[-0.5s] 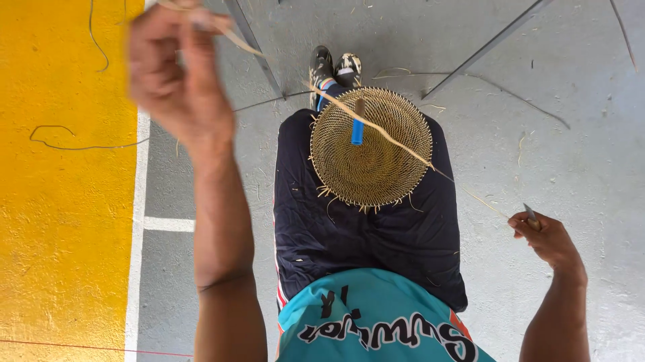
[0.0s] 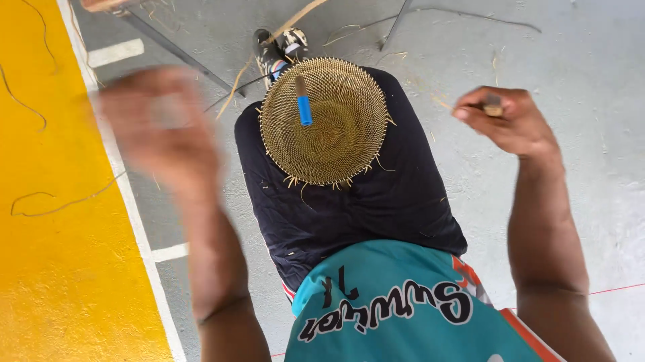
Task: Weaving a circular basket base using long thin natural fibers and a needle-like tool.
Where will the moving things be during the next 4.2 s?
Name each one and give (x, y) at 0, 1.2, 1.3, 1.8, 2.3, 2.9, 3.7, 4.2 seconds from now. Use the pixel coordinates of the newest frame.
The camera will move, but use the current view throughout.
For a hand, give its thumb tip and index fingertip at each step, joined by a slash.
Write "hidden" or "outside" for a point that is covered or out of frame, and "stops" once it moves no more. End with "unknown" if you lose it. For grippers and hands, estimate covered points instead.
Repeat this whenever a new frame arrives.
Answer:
long tan fiber strand: (441, 103) (362, 120) (363, 122) (363, 129) (362, 133) (358, 120) (361, 135) (361, 136)
small metal knife: (492, 105) (367, 113) (368, 115) (369, 119) (373, 122) (384, 116) (371, 122) (372, 125)
left hand: (184, 82)/(170, 91) (350, 121)/(361, 137) (352, 124)/(361, 140) (352, 132)/(359, 149) (351, 137)/(357, 153) (345, 136)/(353, 151) (351, 140)/(359, 150) (351, 143)/(355, 155)
right hand: (461, 114)/(461, 113) (372, 117)/(364, 100) (373, 117)/(369, 100) (373, 122)/(370, 106) (378, 123)/(375, 107) (400, 104)/(395, 90) (374, 125)/(373, 111) (379, 127)/(375, 113)

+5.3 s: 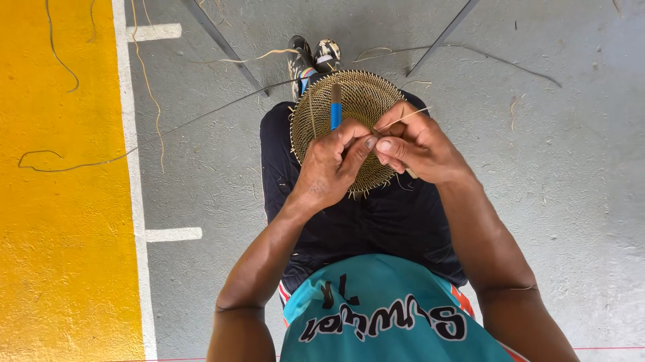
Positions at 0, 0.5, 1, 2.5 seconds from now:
long tan fiber strand: (383, 128) (293, 80) (319, 59) (370, 66)
round woven basket: (351, 132) (351, 132) (351, 132) (349, 147)
left hand: (371, 141)/(368, 140) (270, 108)/(269, 107) (283, 56)/(290, 45) (330, 84)/(338, 75)

